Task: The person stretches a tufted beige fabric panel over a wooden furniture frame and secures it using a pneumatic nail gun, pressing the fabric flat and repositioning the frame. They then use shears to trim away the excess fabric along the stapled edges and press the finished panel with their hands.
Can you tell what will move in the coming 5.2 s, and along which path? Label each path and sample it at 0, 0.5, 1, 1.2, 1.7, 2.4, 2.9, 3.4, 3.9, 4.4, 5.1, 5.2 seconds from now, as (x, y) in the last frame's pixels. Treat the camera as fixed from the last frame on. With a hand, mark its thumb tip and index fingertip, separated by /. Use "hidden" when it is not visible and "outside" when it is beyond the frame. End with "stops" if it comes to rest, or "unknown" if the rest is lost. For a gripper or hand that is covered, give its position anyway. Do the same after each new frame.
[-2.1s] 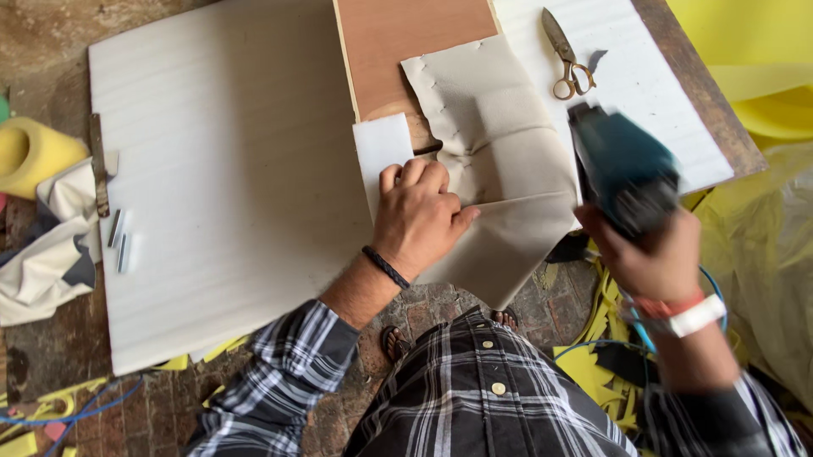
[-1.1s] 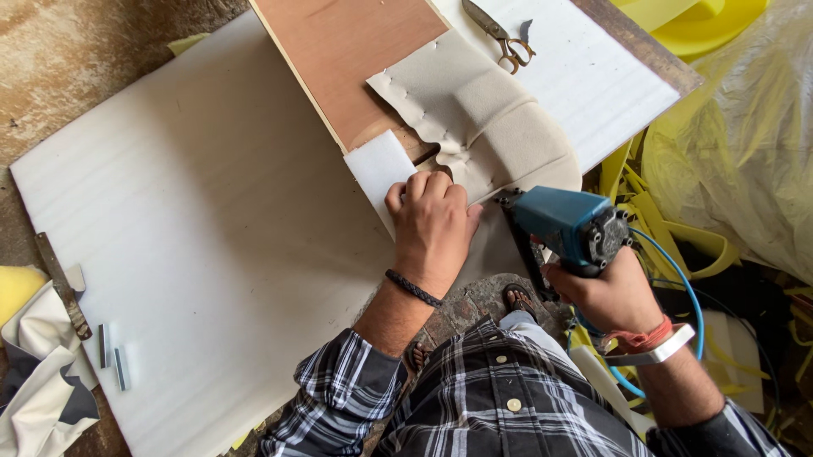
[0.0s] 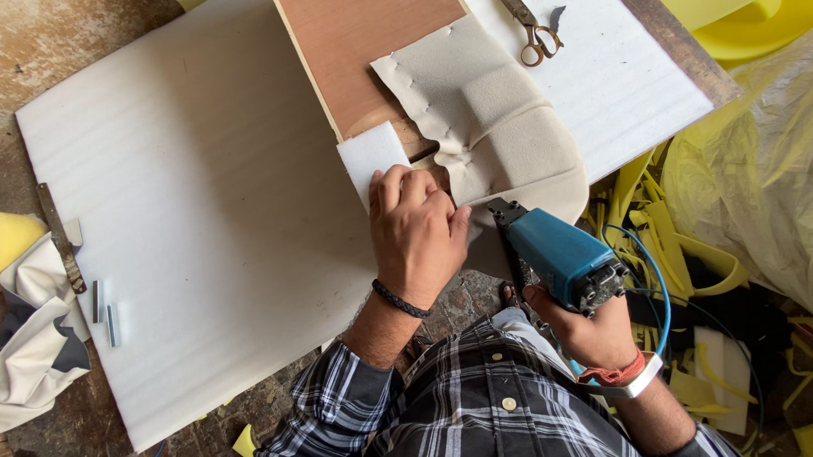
blue pneumatic nail gun: (559, 258) (541, 257) (533, 252) (563, 253) (606, 224) (600, 223) (545, 240) (559, 251) (592, 127) (524, 118) (644, 198) (644, 198)
tufted beige fabric panel: (498, 127) (494, 128) (498, 134) (497, 128) (477, 125) (464, 128) (485, 124) (496, 134) (471, 126) (413, 111) (440, 107) (439, 106)
left hand: (469, 211)/(448, 217) (474, 215)/(453, 216) (472, 212)/(454, 216) (469, 204)/(451, 207) (469, 186)/(462, 189) (414, 187)/(415, 176) (443, 186)/(436, 165) (449, 190)/(443, 175) (410, 174)/(408, 168) (447, 242)/(427, 237) (469, 258)/(448, 247) (481, 250)/(459, 229)
right hand: (530, 294)/(540, 271) (523, 295)/(534, 287) (520, 288)/(520, 258) (535, 284)/(543, 279) (551, 256)/(558, 253) (536, 260)/(539, 248) (508, 267)/(517, 247) (534, 276)/(540, 246) (569, 155)/(575, 139) (504, 138)/(499, 106) (476, 201)/(459, 205) (479, 203)/(463, 205)

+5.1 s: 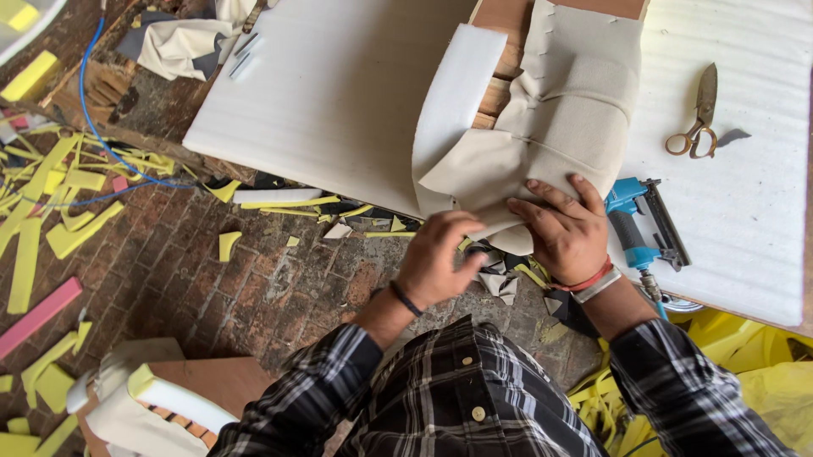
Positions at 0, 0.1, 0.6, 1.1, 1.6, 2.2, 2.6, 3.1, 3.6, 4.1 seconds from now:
blue pneumatic nail gun: (635, 218) (635, 218) (635, 218) (635, 218) (635, 218) (651, 221) (643, 237) (504, 270) (504, 288) (498, 298)
tufted beige fabric panel: (569, 117) (570, 117) (573, 134) (580, 141) (579, 144) (569, 137) (569, 132) (582, 152) (582, 158) (578, 160)
left hand: (481, 253)/(474, 228) (496, 259)/(495, 224) (497, 214)/(497, 217) (509, 209)/(497, 198) (510, 215)/(493, 203) (507, 200)/(487, 194) (503, 195)/(485, 187) (511, 214)/(493, 203) (508, 206)/(491, 201) (493, 229)/(527, 181)
right hand: (527, 215)/(512, 202) (528, 218)/(515, 204) (520, 226)/(513, 199) (539, 230)/(566, 195) (523, 218)/(599, 197) (610, 254)/(658, 229) (609, 262)/(639, 259) (488, 295)/(505, 286) (485, 304)/(501, 302) (474, 311)/(486, 314)

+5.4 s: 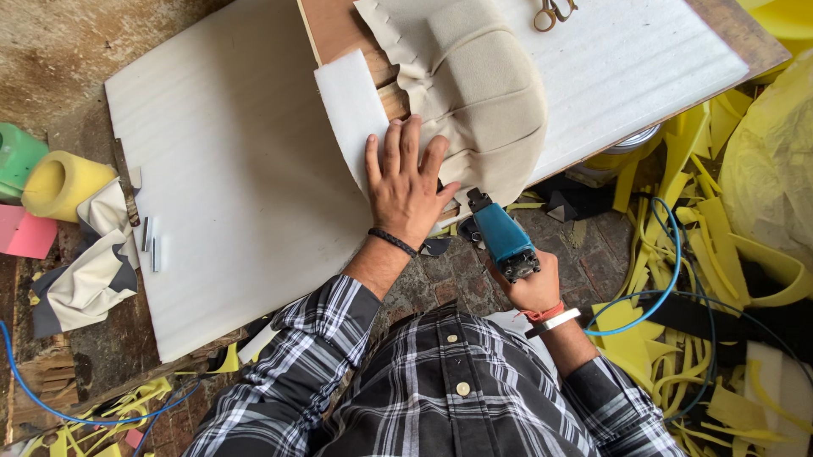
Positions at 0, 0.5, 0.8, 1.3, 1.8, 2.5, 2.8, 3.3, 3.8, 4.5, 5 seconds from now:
blue pneumatic nail gun: (502, 236) (491, 226) (492, 227) (517, 244) (488, 239) (565, 142) (537, 105) (551, 95) stops
large brass-handled shears: (551, 10) (551, 10) (551, 10) (551, 10) (551, 10) (551, 10) (551, 10) (551, 10) (551, 10) (551, 10) outside
tufted beige fabric panel: (470, 74) (479, 85) (474, 85) (465, 85) (468, 87) (446, 70) (446, 70) (436, 73) (461, 79) (430, 66) (430, 66)
left hand: (455, 187)/(439, 140) (449, 188)/(443, 140) (443, 182)/(444, 141) (437, 188)/(441, 151) (436, 188)/(441, 154) (437, 179)/(433, 157) (451, 200)/(450, 199) (439, 189)/(441, 189) (458, 183)/(460, 187) (557, 129)/(554, 132) (537, 91)/(536, 85)
right hand: (487, 261)/(495, 250) (477, 250)/(486, 244) (477, 250)/(488, 243) (513, 271)/(517, 254) (483, 263)/(488, 244) (565, 171)/(583, 134) (537, 134)/(527, 103) (540, 134)/(537, 139) outside (565, 69)/(569, 57) (510, 20)/outside

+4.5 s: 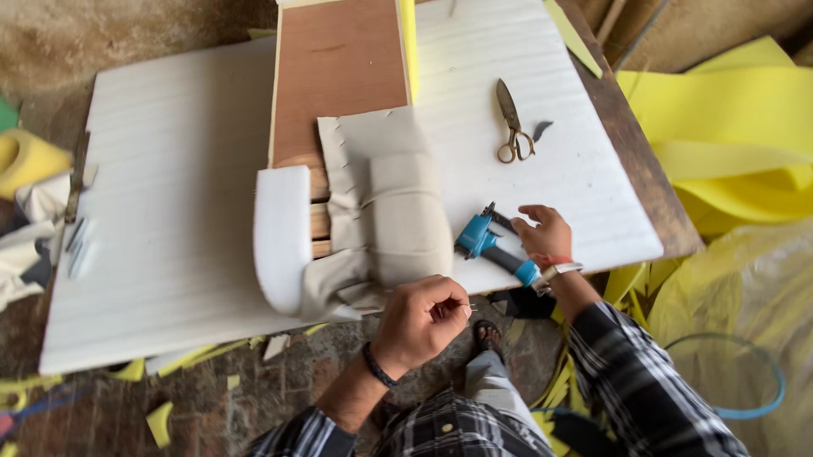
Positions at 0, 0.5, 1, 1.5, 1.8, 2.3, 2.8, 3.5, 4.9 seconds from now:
large brass-handled shears: (513, 124) (502, 119) (501, 167) (432, 362) (404, 368) (378, 350) (365, 350) (377, 347) (394, 336)
left hand: (462, 306)/(458, 308) (461, 259)/(461, 255) (364, 312)/(356, 310) (355, 301)/(338, 284) (356, 280)/(341, 271) (355, 279)/(347, 275) (357, 277)/(348, 282) (359, 281)/(351, 284) (355, 318)/(348, 327)
right hand: (514, 220)/(521, 208) (488, 151)/(498, 135) (487, 198)/(491, 208) (445, 417)/(451, 406) (411, 413)/(420, 410) (381, 384)/(387, 388) (354, 388)/(362, 392) (371, 381)/(382, 387) (402, 386)/(417, 388)

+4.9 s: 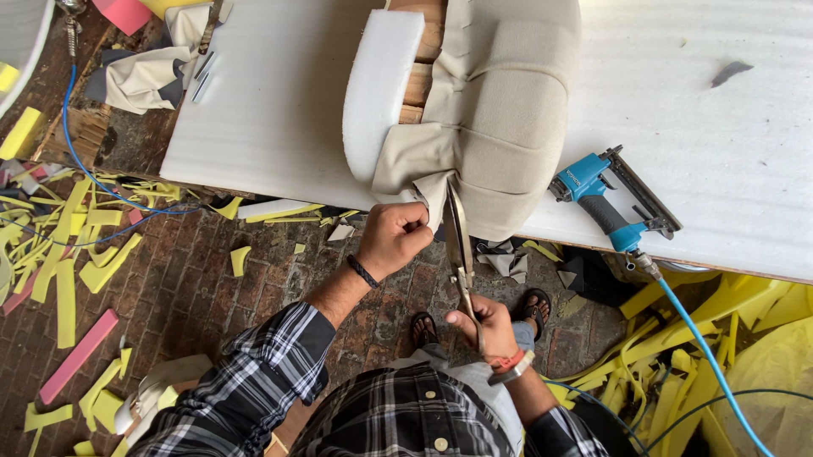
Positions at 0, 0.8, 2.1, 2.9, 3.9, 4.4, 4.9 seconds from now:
large brass-handled shears: (461, 260) (622, 249) (613, 210) (591, 254) (462, 267) (463, 259) (462, 257)
beige fabric strip with grey backing: (422, 178) (447, 178) (466, 188) (467, 192) (432, 200) (431, 196) (423, 197)
left hand: (427, 227)/(417, 234) (461, 241)/(453, 250) (472, 279)/(462, 283) (480, 305)/(465, 306) (396, 281)/(380, 279) (386, 279)/(368, 275) (371, 278)/(357, 273)
right hand: (449, 314)/(463, 323) (641, 287)/(681, 309) (643, 230)/(724, 251) (612, 305)/(663, 318) (439, 317)/(450, 330) (440, 305)/(453, 318) (437, 302)/(447, 313)

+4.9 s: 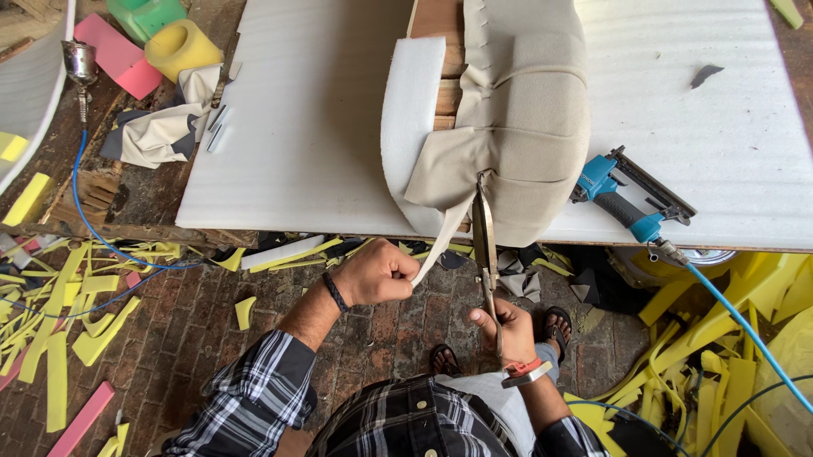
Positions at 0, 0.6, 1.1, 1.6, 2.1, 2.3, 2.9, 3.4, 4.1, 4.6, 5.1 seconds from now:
large brass-handled shears: (486, 267) (485, 268) (487, 264) (491, 262) (496, 250) (492, 243) (512, 250) (527, 235) (585, 68) (487, 25) (474, 21)
beige fabric strip with grey backing: (451, 206) (433, 210) (443, 214) (417, 200) (402, 198) (398, 199) (419, 153) (419, 107) (436, 112) (425, 110) (414, 110)
left hand: (409, 289)/(394, 286) (374, 258)/(377, 266) (387, 282)/(379, 282) (354, 242)/(356, 250) (331, 239)/(335, 249) (325, 246)/(331, 254) (349, 175)/(337, 135) (456, 149)/(462, 144) (454, 114)/(451, 112) (429, 103)/(426, 104) (414, 96)/(412, 99)
right hand: (469, 314)/(479, 325) (470, 316)/(475, 326) (469, 308)/(476, 317) (478, 308)/(484, 321) (482, 296)/(484, 308) (478, 291)/(486, 311) (513, 294)/(525, 329) (544, 277)/(556, 315) (674, 61)/(681, 16) outside outside

